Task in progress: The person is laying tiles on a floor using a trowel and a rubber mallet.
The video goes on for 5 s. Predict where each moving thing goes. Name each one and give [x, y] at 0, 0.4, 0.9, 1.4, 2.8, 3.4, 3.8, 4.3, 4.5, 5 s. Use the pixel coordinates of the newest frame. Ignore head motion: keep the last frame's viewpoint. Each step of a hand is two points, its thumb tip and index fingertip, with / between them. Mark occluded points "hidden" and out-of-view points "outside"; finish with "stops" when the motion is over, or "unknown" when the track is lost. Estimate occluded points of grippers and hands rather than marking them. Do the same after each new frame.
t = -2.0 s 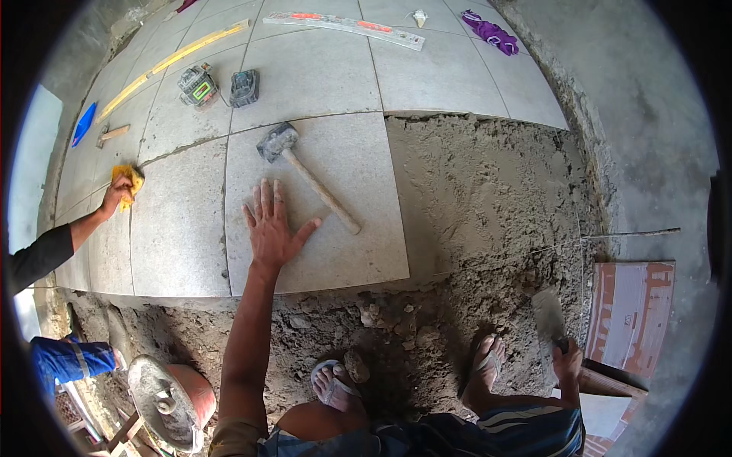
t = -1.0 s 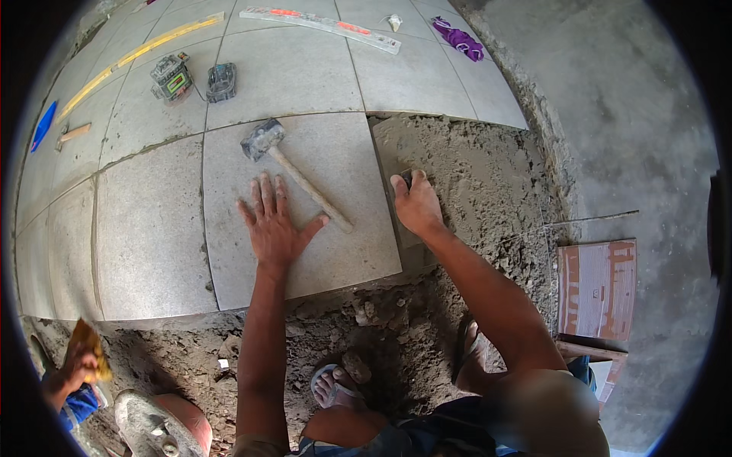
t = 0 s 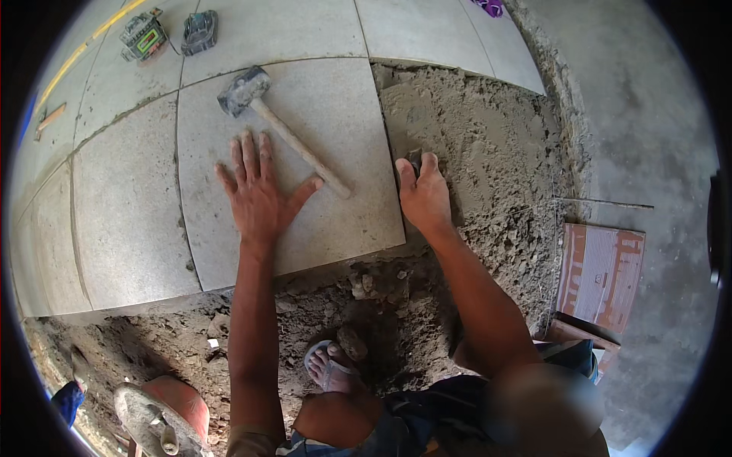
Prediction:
rectangular steel trowel: [419, 177] [421, 159] [427, 181] [402, 116] [484, 132] [485, 157] [491, 158] [480, 184] [478, 179] [476, 103]
right hand: [401, 163]/[424, 159] [405, 138]/[423, 141] [413, 173]/[425, 180] [390, 113]/[407, 118] [500, 117]/[501, 122] [489, 174]/[488, 159] [509, 179]/[515, 168] [482, 198]/[492, 187] [479, 190]/[487, 183] [477, 115]/[485, 107]

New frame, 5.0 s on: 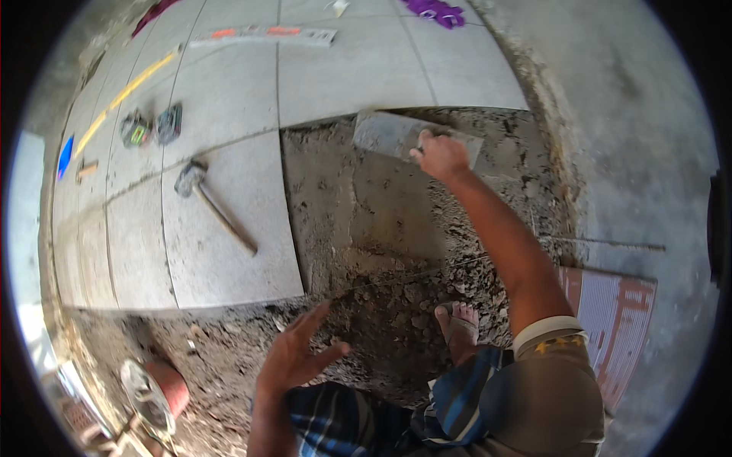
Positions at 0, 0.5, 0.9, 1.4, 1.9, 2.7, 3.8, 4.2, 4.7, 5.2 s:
rectangular steel trowel: [414, 141] [424, 180] [386, 266] [400, 244] [433, 195] [348, 180] [357, 144] [385, 152] [375, 181] [451, 180]
left hand: [350, 351]/[324, 304] [384, 384]/[325, 347] [357, 361]/[318, 336] [338, 419]/[301, 399] [336, 443]/[304, 422] [339, 433]/[303, 411] stops
right hand: [414, 155]/[428, 142] [418, 160]/[428, 174] [379, 258]/[385, 257] [399, 237]/[408, 229] [438, 192]/[448, 187] [340, 168]/[349, 170] [351, 140]/[353, 135] [380, 144]/[385, 135] [397, 188]/[398, 178] [451, 170]/[453, 164]

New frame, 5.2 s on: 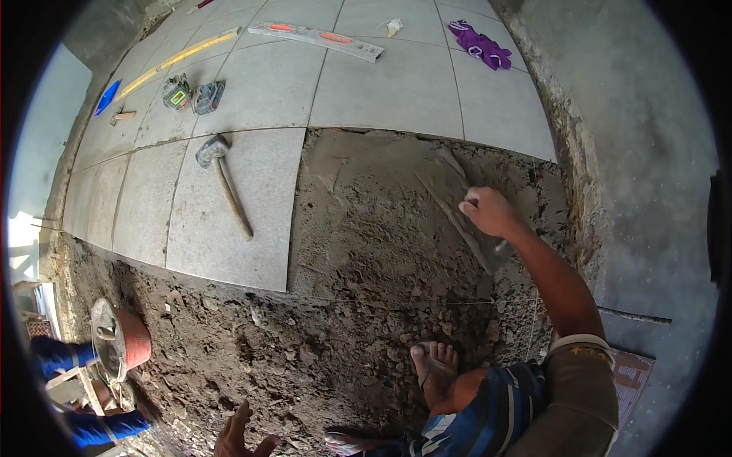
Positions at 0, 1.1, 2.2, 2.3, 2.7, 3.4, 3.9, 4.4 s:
rectangular steel trowel: [463, 217] [414, 184] [363, 193] [352, 170] [370, 161] [417, 196] [362, 142] [505, 161]
right hand: [465, 207]/[469, 201] [423, 196]/[430, 189] [363, 185]/[371, 180] [349, 160]/[358, 155] [372, 151]/[377, 147] [423, 193]/[428, 186] [353, 134]/[367, 131] [499, 151]/[514, 153]

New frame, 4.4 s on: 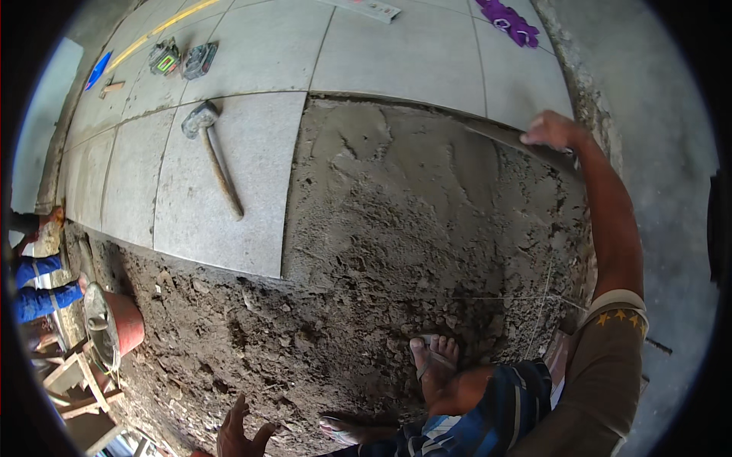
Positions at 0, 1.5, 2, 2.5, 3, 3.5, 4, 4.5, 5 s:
rectangular steel trowel: [528, 146] [394, 172] [522, 210] [418, 227] [272, 250] [221, 192] [153, 190] [257, 397] [227, 429]
left hand: [270, 427]/[241, 398] [269, 444]/[237, 414] [278, 456]/[233, 425] outside outside outside outside outside outside
right hand: [524, 135]/[538, 139] [397, 177]/[409, 170] [514, 198]/[516, 182] [419, 235]/[422, 214] [289, 262]/[284, 237] [226, 187]/[219, 165] [144, 193]/[143, 166] [261, 404]/[250, 380] [230, 436]/[209, 420]

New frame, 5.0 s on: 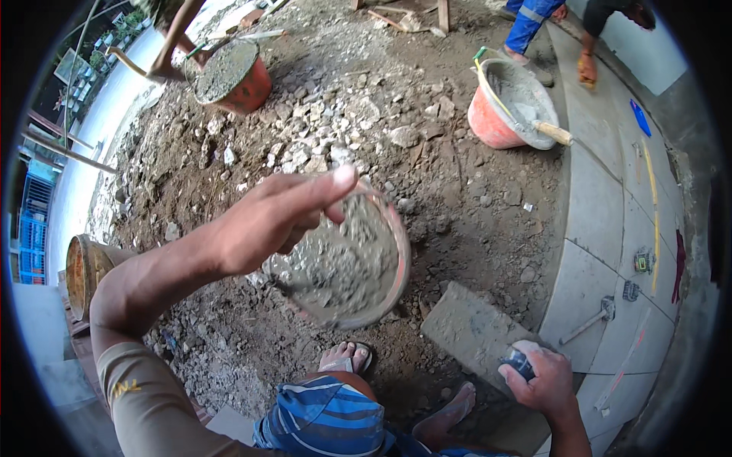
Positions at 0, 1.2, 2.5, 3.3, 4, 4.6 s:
rectangular steel trowel: [486, 343] [372, 274] outside [503, 429] [513, 422] [523, 409]
left hand: [340, 173]/[335, 224] [319, 135]/[361, 183] [497, 404]/[482, 400] [480, 404]/[476, 406] [488, 400]/[481, 402] [485, 399]/[480, 400]
right hand: [503, 370]/[518, 346] [364, 285]/[386, 277] outside [492, 446]/[502, 437] [510, 427]/[516, 425] [513, 418]/[518, 416]

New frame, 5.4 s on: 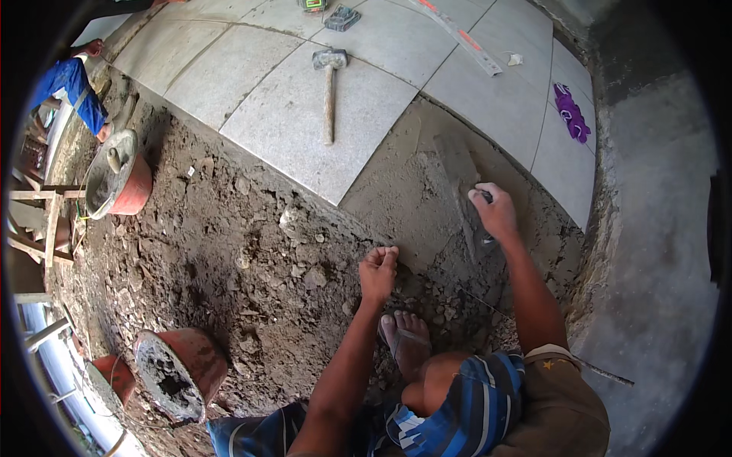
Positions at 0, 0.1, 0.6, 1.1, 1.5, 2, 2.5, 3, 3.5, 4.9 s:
rectangular steel trowel: [467, 194] [465, 190] [474, 208] [412, 161] [478, 218] [513, 224] [536, 242] [213, 332] [186, 354] [496, 269]
thin guide string: [392, 250] [389, 251] [340, 248] [322, 251] [308, 249] [348, 255] hidden hidden hidden [478, 315]
left hand: [394, 247]/[395, 254] [390, 251]/[391, 258] [339, 246]/[339, 256] [321, 248]/[321, 261] [306, 244]/[306, 251] [341, 253]/[339, 264] [355, 262]/[350, 263] [131, 371]/[103, 358] [181, 412]/[189, 403] [380, 381]/[372, 368]
right hand: [472, 191]/[477, 186] [469, 184]/[473, 185] [477, 210]/[489, 201] [394, 153]/[388, 149] [469, 210]/[462, 208] [515, 208]/[517, 212] [526, 251]/[534, 240] [233, 336]/[218, 312] [183, 363]/[182, 350] [508, 281]/[516, 257]

